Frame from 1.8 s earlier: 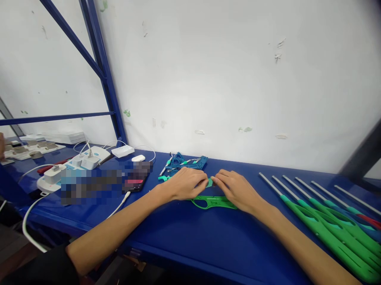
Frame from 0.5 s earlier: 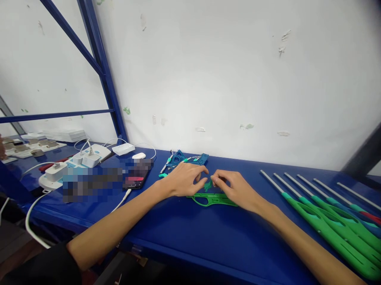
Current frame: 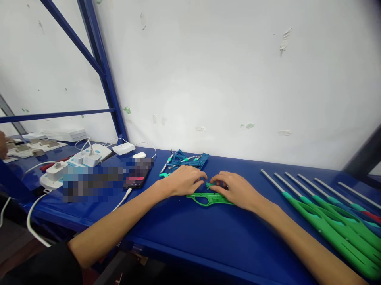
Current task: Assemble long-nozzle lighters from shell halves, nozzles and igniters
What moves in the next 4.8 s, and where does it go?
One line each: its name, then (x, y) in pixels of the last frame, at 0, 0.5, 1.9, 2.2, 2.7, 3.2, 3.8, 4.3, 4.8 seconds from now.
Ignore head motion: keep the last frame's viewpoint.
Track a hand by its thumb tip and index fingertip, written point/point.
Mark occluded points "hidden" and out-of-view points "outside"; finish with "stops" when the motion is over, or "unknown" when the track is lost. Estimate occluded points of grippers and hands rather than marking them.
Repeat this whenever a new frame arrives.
blue lighter shell half: (193, 161) (193, 161) (231, 162) (231, 168) (229, 168) (228, 168) hidden hidden hidden
metal nozzle with teal collar and igniter: hidden hidden (191, 159) (191, 158) (191, 158) (195, 150) (210, 164) (204, 168) (209, 165)
left hand: (205, 186)/(205, 181) (203, 183)/(203, 177) (190, 168)/(188, 162) (188, 171)/(187, 164) (186, 170)/(183, 163) (187, 155)/(184, 153) (194, 156)/(193, 154) (191, 153)/(190, 153) (196, 157)/(195, 157)
right hand: (211, 187)/(212, 183) (210, 187)/(211, 183) (236, 164)/(239, 158) (239, 171)/(243, 166) (231, 171)/(234, 167) (228, 168)/(230, 161) (226, 168)/(226, 164) (216, 179)/(220, 178) (221, 171)/(225, 171)

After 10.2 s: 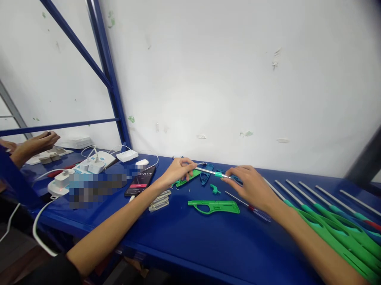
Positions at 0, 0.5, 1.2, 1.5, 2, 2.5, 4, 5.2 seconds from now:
green lighter shell half: (215, 207) (215, 207) (215, 207) (215, 207) (215, 207) (215, 207) (215, 207) (215, 218)
metal nozzle with teal collar and igniter: (210, 172) (201, 193) (205, 207) (207, 213) (200, 208) (200, 204) (197, 201) (190, 209)
left hand: (198, 166)/(197, 167) (184, 195)/(185, 198) (187, 206)/(189, 209) (188, 217)/(192, 214) (207, 215)/(212, 207) (202, 208)/(206, 208) (195, 205)/(197, 208) (186, 208)/(191, 213)
right hand: (223, 180)/(226, 178) (219, 191)/(223, 195) (222, 210)/(225, 214) (226, 215)/(231, 220) (215, 210)/(216, 212) (222, 206)/(225, 213) (217, 209)/(214, 191) (220, 213)/(212, 208)

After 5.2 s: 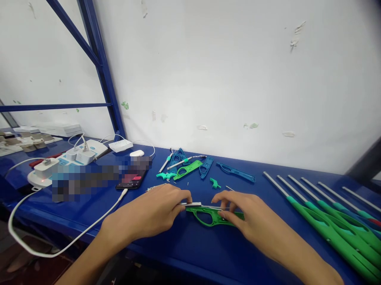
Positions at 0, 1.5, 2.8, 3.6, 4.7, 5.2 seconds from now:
left hand: (184, 204)/(189, 209) (183, 210)/(182, 213) (176, 206)/(177, 209) (176, 203)/(178, 216) stops
right hand: (221, 209)/(212, 204) (218, 212)/(210, 214) (217, 212)/(209, 215) (221, 203)/(215, 208) (229, 208)/(230, 218) (228, 204)/(231, 223)

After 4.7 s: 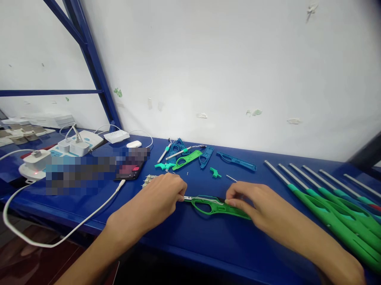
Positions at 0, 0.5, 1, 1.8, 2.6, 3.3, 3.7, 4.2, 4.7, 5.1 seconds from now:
metal nozzle with teal collar and igniter: (186, 198) (186, 198) (186, 198) (185, 198) (186, 198) (186, 198) (185, 198) (184, 197) (162, 195) (169, 196)
left hand: (172, 193)/(177, 204) (175, 193)/(177, 205) (175, 193)/(177, 204) (176, 193)/(178, 205) (175, 195)/(176, 204) (174, 193)/(176, 204) (173, 194)/(173, 203) (173, 194)/(174, 203) (199, 200)/(203, 204) (204, 204)/(207, 213)
right hand: (230, 196)/(231, 207) (229, 193)/(232, 211) (225, 201)/(223, 206) (224, 200)/(218, 203) (227, 203)/(222, 214) (227, 206)/(221, 216) (225, 202)/(219, 209) (226, 202)/(218, 210) (223, 204)/(216, 213) (224, 205)/(219, 210)

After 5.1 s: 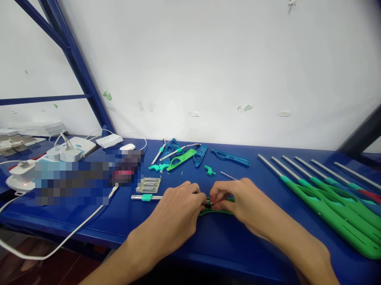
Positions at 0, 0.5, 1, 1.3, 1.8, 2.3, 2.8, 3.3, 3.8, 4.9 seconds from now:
teal plastic trigger: (162, 167) (162, 167) (162, 167) (162, 167) (162, 167) (162, 167) (160, 168) (175, 179) (190, 200) (195, 198)
left hand: (199, 202)/(203, 212) (200, 202)/(207, 213) (199, 203)/(205, 211) (197, 203)/(204, 212) (155, 165)/(160, 167) (152, 171)/(149, 168) (156, 167)/(153, 167) (181, 180)/(176, 182) (187, 202)/(190, 200) (194, 199)/(192, 197)
right hand: (218, 202)/(213, 207) (219, 202)/(214, 210) (221, 204)/(215, 212) (219, 204)/(214, 210) (215, 204)/(213, 213) (214, 203)/(213, 212) (211, 201)/(209, 205) (211, 194)/(204, 196) (212, 195)/(201, 186) (212, 192)/(206, 199)

